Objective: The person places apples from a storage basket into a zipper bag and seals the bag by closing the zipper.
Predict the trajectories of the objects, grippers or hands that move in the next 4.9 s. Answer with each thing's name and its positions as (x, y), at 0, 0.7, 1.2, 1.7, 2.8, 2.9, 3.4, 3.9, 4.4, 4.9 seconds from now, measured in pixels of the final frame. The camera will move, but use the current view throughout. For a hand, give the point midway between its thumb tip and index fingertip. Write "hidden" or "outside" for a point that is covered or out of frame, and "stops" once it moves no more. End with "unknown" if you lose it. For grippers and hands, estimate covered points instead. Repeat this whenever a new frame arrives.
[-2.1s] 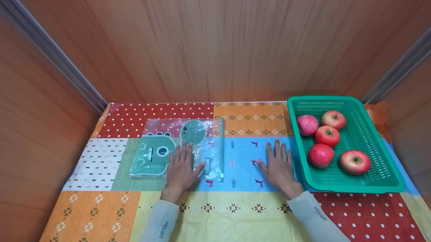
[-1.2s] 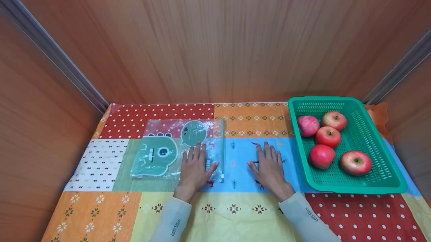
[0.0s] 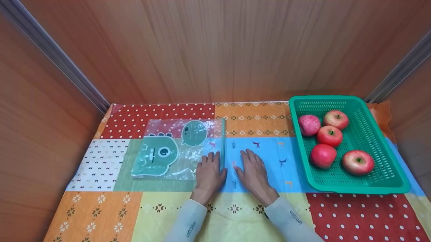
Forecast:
clear dinosaur zipper bag: (181, 149) (180, 148) (181, 149) (181, 149) (188, 149) (188, 149) (187, 150) (188, 150) stops
left hand: (219, 160) (219, 162) (215, 165) (214, 166) (222, 168) (221, 165) (219, 157) (220, 156) (220, 154) (220, 151)
right hand: (235, 159) (232, 161) (229, 161) (226, 159) (224, 160) (224, 160) (225, 163) (227, 162) (229, 159) (232, 158)

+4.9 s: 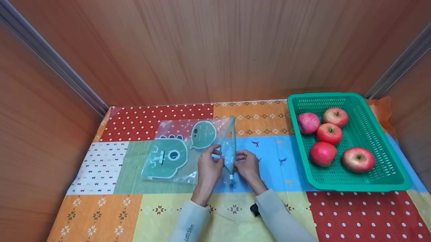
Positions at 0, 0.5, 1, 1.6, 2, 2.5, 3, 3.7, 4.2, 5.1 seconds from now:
right hand: (232, 159) (233, 157) (235, 158) (237, 156) (243, 151) (251, 151) (265, 152) (286, 149) (302, 146) (315, 148)

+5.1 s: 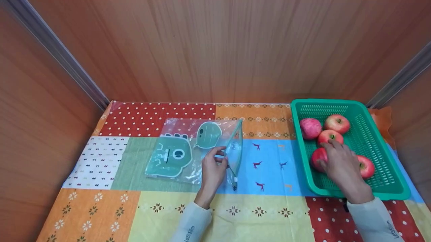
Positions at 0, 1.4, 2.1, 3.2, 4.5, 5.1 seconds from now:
deep red apple: (323, 159) (322, 159) (322, 159) (321, 159) (325, 147) (321, 142)
right hand: (316, 153) (319, 159) (319, 158) (319, 158) (323, 148) (320, 144)

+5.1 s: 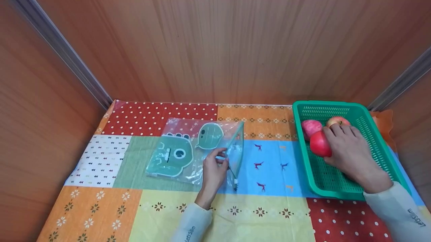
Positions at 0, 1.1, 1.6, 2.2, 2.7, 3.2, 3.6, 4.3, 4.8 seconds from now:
deep red apple: (323, 143) (290, 146) (280, 150) (264, 156) (250, 156) (240, 154) (238, 153) (236, 153) (232, 152)
right hand: (321, 146) (290, 148) (279, 153) (261, 157) (246, 157) (237, 153) (233, 152) (231, 154) (229, 153)

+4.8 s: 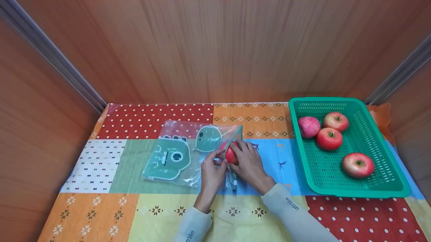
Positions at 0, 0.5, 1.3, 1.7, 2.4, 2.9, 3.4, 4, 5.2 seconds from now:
deep red apple: (230, 152) (225, 151) stops
right hand: (226, 154) (223, 152) (219, 151) (226, 154) (246, 154) (273, 147) (299, 140) (325, 138) unknown

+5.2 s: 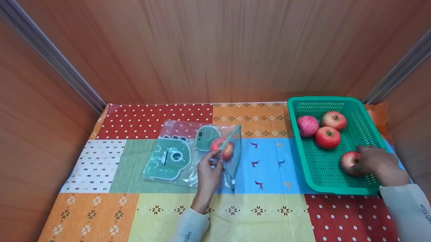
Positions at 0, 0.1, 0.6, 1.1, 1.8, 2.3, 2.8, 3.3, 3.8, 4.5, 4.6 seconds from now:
red and yellow apple: hidden hidden (352, 163) (350, 163) (343, 165) (341, 166) (335, 166) (332, 163) (327, 155) (321, 146) (319, 145)

